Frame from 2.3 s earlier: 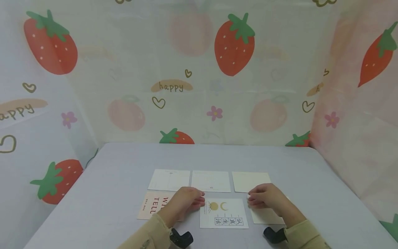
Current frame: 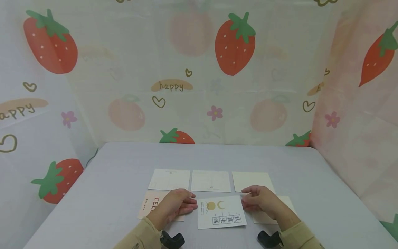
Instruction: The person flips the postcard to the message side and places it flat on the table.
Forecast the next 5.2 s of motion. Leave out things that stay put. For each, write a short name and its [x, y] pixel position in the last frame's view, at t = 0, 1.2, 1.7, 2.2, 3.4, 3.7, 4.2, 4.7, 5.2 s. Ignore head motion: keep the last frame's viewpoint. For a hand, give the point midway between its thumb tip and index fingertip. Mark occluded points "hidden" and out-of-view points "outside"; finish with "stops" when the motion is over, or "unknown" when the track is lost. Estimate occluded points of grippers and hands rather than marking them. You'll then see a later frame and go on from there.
white postcard with gold moon design: [221, 212] [221, 213] [221, 207] [222, 199] [221, 189] [222, 189] [223, 188] stops
left hand: [192, 190] [194, 192] [197, 196] [199, 197] [198, 190] [198, 190] [200, 189] stops
right hand: [236, 191] [236, 194] [237, 189] [239, 183] [238, 185] [238, 186] [240, 185] stops

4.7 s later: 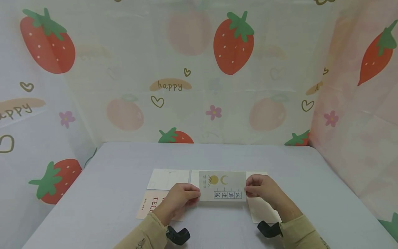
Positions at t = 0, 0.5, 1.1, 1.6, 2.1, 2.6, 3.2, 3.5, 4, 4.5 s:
white postcard with gold moon design: [223, 187] [224, 187] [224, 188] [224, 191] [224, 195] stops

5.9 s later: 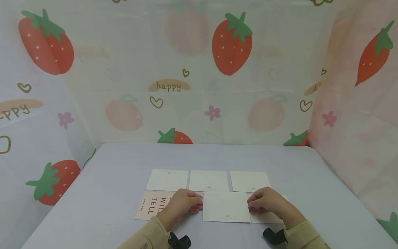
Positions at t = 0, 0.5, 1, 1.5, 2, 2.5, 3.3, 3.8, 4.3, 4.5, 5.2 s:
left hand: [200, 195] [199, 194] [199, 194] [199, 193] [197, 192] [190, 188] [173, 186] [164, 189] [152, 189] [148, 189] [141, 189]
right hand: [243, 199] [241, 199] [241, 198] [241, 197] [240, 192] [232, 188] [213, 185] [199, 190] [192, 194] [191, 195] [187, 196]

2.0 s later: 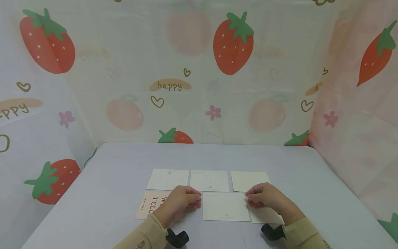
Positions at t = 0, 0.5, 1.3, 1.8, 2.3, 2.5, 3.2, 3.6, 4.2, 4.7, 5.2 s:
left hand: [198, 192] [190, 187] [174, 186] [165, 188] [153, 189] [149, 188] [141, 188] [142, 188] [145, 187] [148, 188] [147, 190]
right hand: [241, 192] [233, 188] [214, 185] [200, 190] [193, 194] [191, 195] [188, 196] stops

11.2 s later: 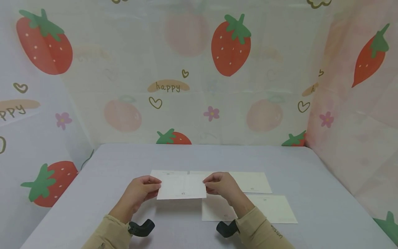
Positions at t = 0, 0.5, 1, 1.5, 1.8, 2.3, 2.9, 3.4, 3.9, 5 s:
pink TIME WILL TELL postcard: [182, 187] [182, 187] [182, 188] [181, 189] [180, 191] [177, 195] [177, 205] stops
left hand: [162, 179] [161, 179] [161, 180] [160, 182] [159, 183] [156, 187] [155, 197] [156, 197] stops
right hand: [202, 180] [203, 180] [203, 180] [202, 181] [201, 183] [199, 187] [198, 198] stops

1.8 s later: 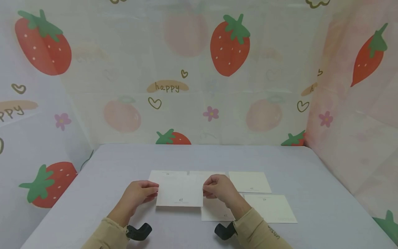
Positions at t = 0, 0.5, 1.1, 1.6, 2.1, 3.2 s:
pink TIME WILL TELL postcard: [180, 191] [177, 195] [176, 205] stops
left hand: [159, 184] [155, 188] [155, 197] [156, 197] stops
right hand: [201, 183] [199, 187] [198, 198] stops

